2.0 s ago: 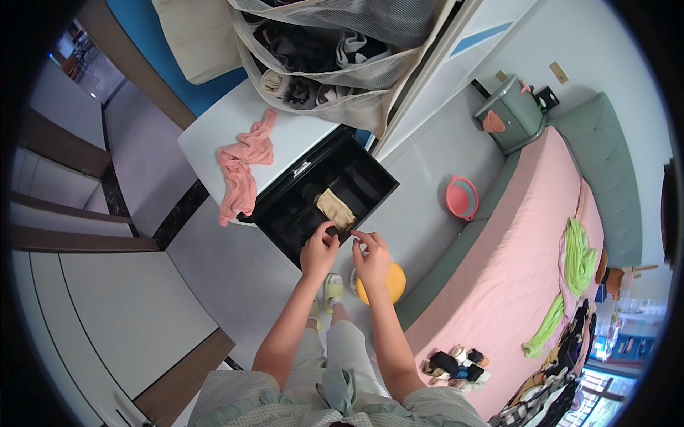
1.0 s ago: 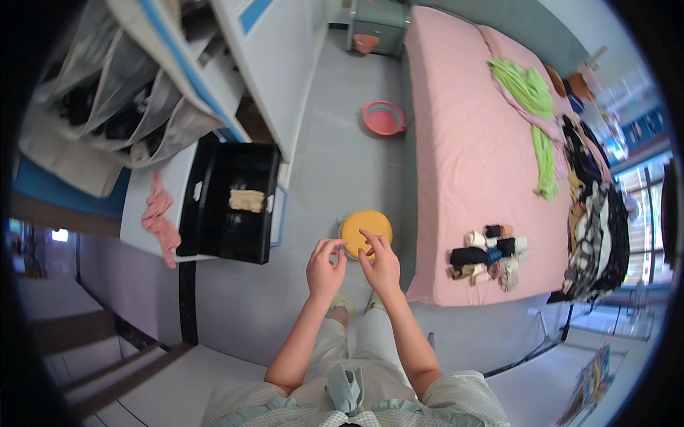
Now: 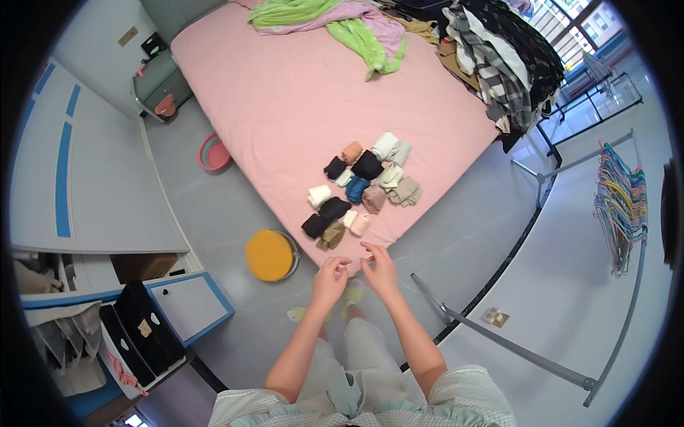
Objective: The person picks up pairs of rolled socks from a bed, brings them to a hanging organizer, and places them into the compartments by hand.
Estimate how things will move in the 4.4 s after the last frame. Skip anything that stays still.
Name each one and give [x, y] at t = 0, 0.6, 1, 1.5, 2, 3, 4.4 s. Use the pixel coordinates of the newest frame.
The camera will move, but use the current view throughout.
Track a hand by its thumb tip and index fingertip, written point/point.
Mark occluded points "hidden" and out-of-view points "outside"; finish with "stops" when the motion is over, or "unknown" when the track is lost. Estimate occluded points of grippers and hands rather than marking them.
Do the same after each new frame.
folded beige socks: [404, 192] [404, 192] [409, 190] [408, 189] [417, 202] [313, 223] [172, 381]
left hand: [345, 270]/[349, 261] [391, 221]/[394, 211] [392, 203]/[396, 192] [392, 211]/[398, 196] [401, 217]/[393, 198] [323, 240]/[302, 230] [190, 381]/[186, 380]
right hand: [362, 261]/[363, 244] [403, 222]/[407, 214] [408, 198]/[411, 200] [400, 197]/[404, 195] [416, 207]/[417, 203] [325, 229]/[326, 217] [192, 374]/[180, 364]

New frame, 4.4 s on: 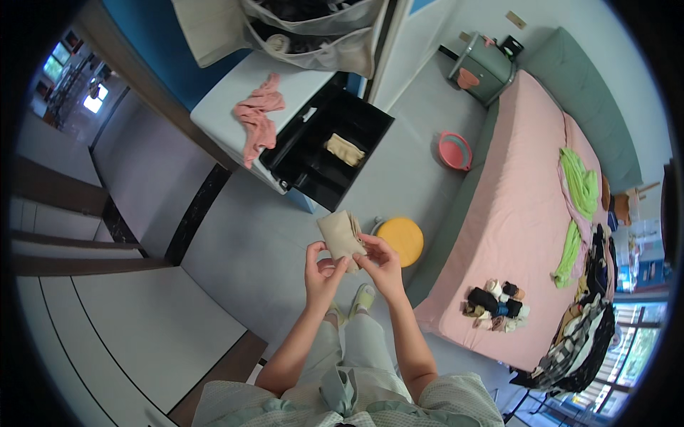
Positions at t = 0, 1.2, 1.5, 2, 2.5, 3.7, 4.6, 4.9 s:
folded beige socks: [341, 236] [318, 189] [316, 189] [314, 188] [313, 186] [323, 186] stops
left hand: [345, 258]/[329, 245] [333, 214]/[317, 200] [334, 214]/[316, 200] [332, 210]/[315, 195] [332, 213]/[321, 199] [425, 257]/[430, 247] [491, 326]/[495, 323] [503, 325]/[504, 323]
right hand: [355, 257]/[359, 236] [333, 191]/[332, 183] [331, 191]/[330, 183] [331, 194]/[329, 185] [335, 192]/[329, 183] [438, 256]/[440, 246] [493, 333]/[499, 328] [496, 337]/[501, 334]

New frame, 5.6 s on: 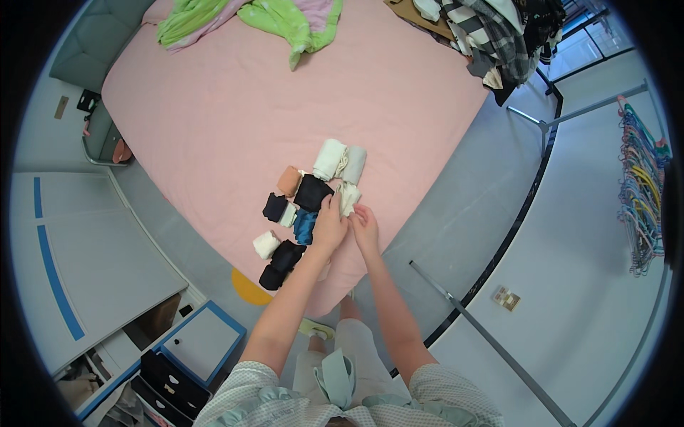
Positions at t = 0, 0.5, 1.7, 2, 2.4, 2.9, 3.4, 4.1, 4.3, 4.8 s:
rolled cream-white socks: [348, 199] [359, 202] [241, 298] [212, 329] [189, 360] [185, 390] [187, 404] [181, 395] [184, 392] [187, 387]
left hand: [343, 215]/[336, 192] [347, 217]/[353, 203] [240, 308]/[241, 285] [214, 330]/[215, 314] [192, 363]/[193, 349] [181, 394]/[182, 381] [184, 408]/[184, 399] [186, 400]/[187, 397] [190, 395]/[191, 395] [191, 388]/[192, 386]
right hand: [349, 213]/[351, 206] [351, 213]/[361, 204] [253, 297]/[251, 271] [219, 328]/[211, 317] [196, 372]/[182, 354] [188, 395]/[179, 381] [189, 408]/[182, 398] [180, 398]/[175, 391] [181, 395]/[177, 390] [185, 389]/[180, 385]

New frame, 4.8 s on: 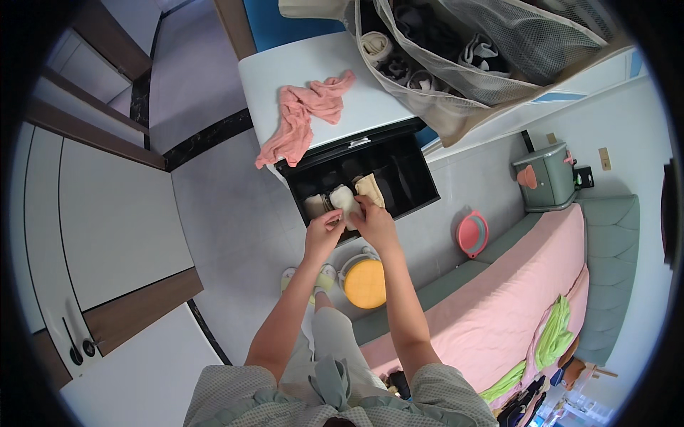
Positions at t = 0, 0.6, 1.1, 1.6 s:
left hand: [344, 220]/[340, 210] [356, 223]/[352, 218] [351, 229]/[351, 221] [343, 268]/[352, 261]
right hand: [351, 214]/[357, 198] [356, 219]/[358, 205] [363, 223]/[361, 215] [372, 268]/[371, 259]

